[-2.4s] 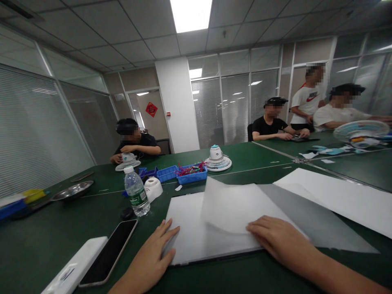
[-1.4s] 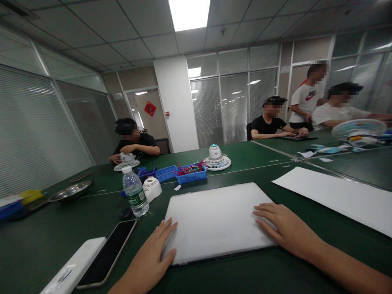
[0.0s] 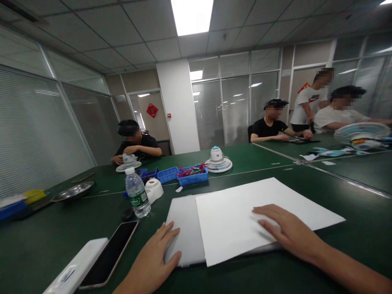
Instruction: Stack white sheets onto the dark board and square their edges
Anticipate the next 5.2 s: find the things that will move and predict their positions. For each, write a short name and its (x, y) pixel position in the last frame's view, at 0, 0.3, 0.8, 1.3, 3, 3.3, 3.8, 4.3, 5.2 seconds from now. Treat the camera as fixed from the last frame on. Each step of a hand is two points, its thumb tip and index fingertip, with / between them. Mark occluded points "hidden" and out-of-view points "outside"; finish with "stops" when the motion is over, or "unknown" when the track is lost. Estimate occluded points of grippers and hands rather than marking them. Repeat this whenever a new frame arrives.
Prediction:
dark glossy board: (227, 224) (227, 224) (227, 224) (227, 224) (313, 234) (323, 230) (255, 229) (234, 220) (225, 222)
opaque white sheet: (257, 217) (244, 219) (224, 222) (224, 223) (317, 230) (304, 222) (287, 212) (275, 204) (228, 222)
left hand: (176, 254)/(178, 231) (177, 252)/(179, 230) (178, 248)/(177, 227) (171, 251)/(179, 229) (256, 227)/(256, 224) (283, 219)/(282, 216) (191, 236)/(200, 231) (181, 261)/(195, 247) (182, 261)/(184, 230)

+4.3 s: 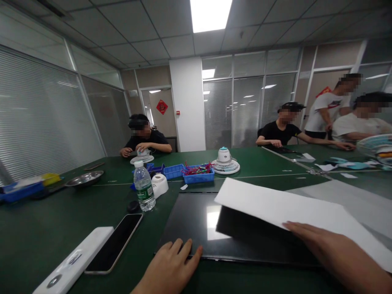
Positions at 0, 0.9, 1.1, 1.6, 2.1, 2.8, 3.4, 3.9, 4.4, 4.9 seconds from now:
dark glossy board: (245, 227) (236, 228) stops
opaque white sheet: (291, 216) (236, 228) (237, 226) (234, 227) stops
translucent white sheet: (355, 208) (355, 208) (355, 208) (359, 213) (361, 216) (265, 225) (240, 226) (234, 227) stops
translucent white sheet: hidden hidden hidden hidden hidden (368, 220) (368, 220) (366, 221) (331, 223) (286, 226)
left hand: (186, 262)/(201, 249) (187, 262)/(190, 230) (187, 262)/(189, 229) (188, 262)/(187, 230) (190, 263)/(187, 231) (191, 264)/(186, 227) (189, 265)/(190, 236) (184, 250)/(184, 227) (184, 252)/(183, 229) (181, 249)/(181, 227)
right hand: (296, 240)/(279, 229) (286, 222)/(286, 215) (286, 218)/(284, 215) unknown

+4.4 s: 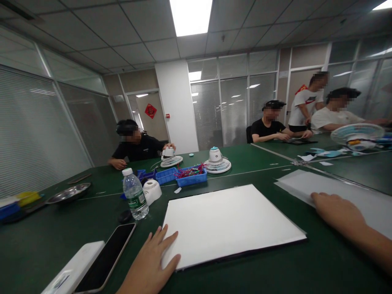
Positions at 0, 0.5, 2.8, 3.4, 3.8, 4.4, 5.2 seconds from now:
translucent white sheet: (309, 208) (269, 216) (226, 223) (226, 223) hidden hidden hidden
translucent white sheet: hidden (338, 203) (339, 205) (293, 205) (260, 217) (225, 225) (225, 224)
left hand: (178, 255)/(176, 233) (174, 254)/(174, 231) (181, 265)/(178, 235) stops

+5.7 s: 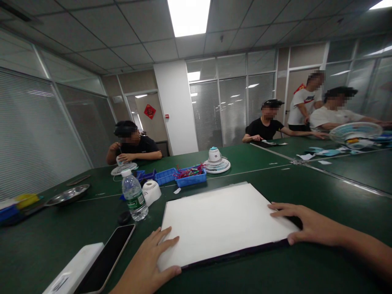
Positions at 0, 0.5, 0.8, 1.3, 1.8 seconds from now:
left hand: (178, 269)/(177, 238) (177, 271)/(170, 229) (178, 269)/(171, 226) (178, 265)/(171, 225) (178, 266)/(166, 226)
right hand: (292, 239)/(272, 214) (268, 210)/(259, 196) (245, 186)/(241, 178) (248, 189)/(244, 182) (270, 214)/(268, 201)

